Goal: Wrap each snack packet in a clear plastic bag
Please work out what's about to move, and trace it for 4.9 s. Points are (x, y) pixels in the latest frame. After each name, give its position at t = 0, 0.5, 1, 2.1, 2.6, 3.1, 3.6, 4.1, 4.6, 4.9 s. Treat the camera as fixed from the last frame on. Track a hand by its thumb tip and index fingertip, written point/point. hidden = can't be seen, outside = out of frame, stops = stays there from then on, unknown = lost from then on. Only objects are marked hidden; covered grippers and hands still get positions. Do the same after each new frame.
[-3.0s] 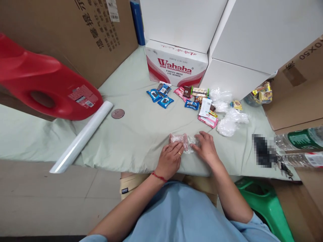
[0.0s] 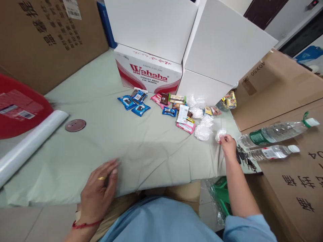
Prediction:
clear plastic sheet: (221, 135) (169, 155) (169, 159) (170, 167) (173, 168) (171, 167) (168, 156) (165, 159) (165, 173) (163, 167)
crumpled wad of clear plastic: (203, 130) (203, 130) (203, 130) (202, 129) (198, 102) (200, 106) stops
left hand: (116, 172)/(119, 167) (172, 166)/(168, 161) (169, 166)/(171, 171) (166, 166)/(165, 175) (167, 166)/(166, 174) (165, 166)/(167, 169) (164, 162)/(160, 166) (161, 161)/(154, 155) (155, 162)/(152, 161) (152, 159)/(149, 155)
right hand: (218, 134)/(219, 138) (173, 160)/(174, 159) (172, 162)/(173, 161) (201, 132)/(205, 131) (201, 97)/(203, 99) (212, 107)/(213, 109) (176, 154)/(177, 154) (175, 161)/(174, 162) (186, 153)/(186, 160) (177, 163)/(179, 162)

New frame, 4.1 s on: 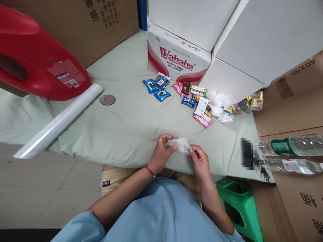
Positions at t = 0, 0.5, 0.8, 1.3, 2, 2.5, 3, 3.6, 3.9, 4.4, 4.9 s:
clear plastic sheet: (181, 145) (181, 157) (180, 151) (182, 151) (174, 143) (173, 147) (167, 143) (167, 151) (166, 147) (161, 148) (170, 149)
left hand: (177, 146)/(171, 140) (172, 145)/(168, 145) (169, 142)/(166, 139) (180, 150)/(180, 152) (142, 131)/(138, 126) (165, 153)/(170, 154) (167, 143)/(165, 148) (172, 157)/(174, 159) (143, 136)/(143, 142) (126, 125)/(130, 133) (150, 122)/(151, 125)
right hand: (189, 150)/(187, 151) (202, 145)/(200, 151) (192, 151)/(192, 152) (189, 150)/(185, 149) (202, 149)/(199, 147) (202, 144)/(200, 143) (194, 156)/(191, 155) (175, 143)/(178, 134) (191, 132)/(191, 135) (188, 135)/(188, 137) (196, 140)/(196, 142)

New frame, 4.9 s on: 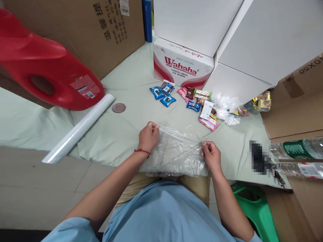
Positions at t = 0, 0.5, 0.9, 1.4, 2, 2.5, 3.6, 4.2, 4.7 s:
clear plastic sheet: (178, 153) (176, 153) (174, 150) (177, 143) stops
dark blue snack packet: (193, 106) (193, 106) (193, 106) (193, 106) (189, 107) (180, 138) (177, 140) stops
white snack packet: (206, 110) (206, 110) (206, 110) (206, 110) (206, 110) (206, 110) (196, 105) (185, 100) (185, 100)
left hand: (157, 127)/(158, 129) (164, 138)/(165, 130) (161, 138)/(161, 127) (160, 138)/(161, 128) (160, 138)/(161, 128) (160, 137)/(161, 128) (160, 137)/(162, 127) (160, 137)/(162, 127) (158, 132)/(159, 123)
right hand: (202, 143)/(203, 145) (198, 141)/(197, 142) (196, 134)/(197, 134) (203, 125)/(201, 128) (194, 111)/(191, 106) (182, 134)/(180, 127) (205, 104)/(206, 102) (205, 113)/(205, 109) (208, 140)/(207, 134)

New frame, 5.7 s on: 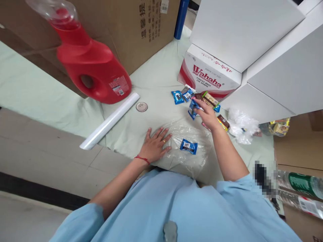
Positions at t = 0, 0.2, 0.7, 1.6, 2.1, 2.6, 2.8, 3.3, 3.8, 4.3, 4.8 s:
clear plastic sheet: (185, 148) (185, 148) (185, 148) (185, 148) (185, 148) (184, 152) (185, 143) stops
blue cookie packet: (194, 109) (207, 131) (217, 160) (187, 145) (187, 146) (187, 146) (187, 146) (187, 146) (187, 146) (186, 145) (189, 147)
left hand: (170, 147)/(173, 135) (170, 147)/(172, 135) (161, 148)/(163, 135) (167, 154)/(173, 144) (160, 157)/(170, 146) (163, 160)/(162, 161) (166, 147)/(166, 146) (168, 136)/(169, 137) stops
right hand: (194, 110)/(191, 102) (210, 129)/(205, 126) (221, 157)/(214, 154) (190, 151)/(187, 140) (196, 158)/(195, 144) (204, 173)/(199, 173) (211, 164)/(206, 164) (211, 148)/(209, 144) (199, 136)/(197, 138) (191, 139)/(192, 144) (195, 143)/(195, 145)

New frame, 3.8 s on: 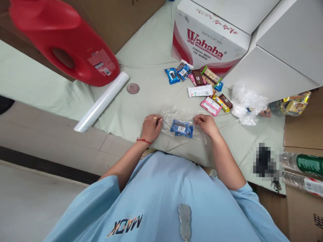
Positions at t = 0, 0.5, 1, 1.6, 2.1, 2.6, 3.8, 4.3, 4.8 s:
left hand: (161, 120)/(163, 121) (161, 119)/(163, 120) (161, 120)/(163, 121) (151, 123)/(148, 116) (176, 129)/(177, 126) (167, 131)/(170, 126) (161, 118)/(157, 120) (165, 125)/(160, 126) (183, 136)/(188, 131)
right hand: (195, 118)/(193, 121) (186, 121)/(189, 126) (190, 125)/(191, 127) (193, 130)/(194, 132) (194, 131)/(195, 133) (193, 130)/(194, 133) (181, 130)/(177, 126) (182, 130)/(177, 127) (187, 129)/(181, 124)

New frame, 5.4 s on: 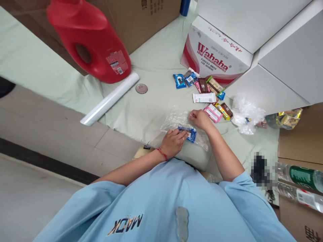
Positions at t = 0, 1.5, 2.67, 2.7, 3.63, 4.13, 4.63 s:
clear plastic sheet: (185, 128) (190, 136) (187, 131) (187, 131) (193, 134) (208, 149) (228, 141)
dark blue snack packet: (188, 135) (185, 135) (188, 131) (188, 131) (193, 134) (208, 149) (228, 141)
blue cookie packet: (188, 134) (185, 134) (188, 131) (188, 131) (193, 134) (208, 149) (228, 141)
left hand: (183, 139)/(189, 136) (185, 144)/(191, 139) (163, 145)/(167, 145) (163, 144)/(167, 144) (184, 133)/(181, 127) (196, 147)/(194, 143) (162, 135)/(163, 130)
right hand: (190, 117)/(190, 117) (204, 138)/(203, 132) (172, 135)/(176, 131) (174, 135)/(176, 131) (198, 137)/(197, 131) (222, 153)/(221, 148) unknown

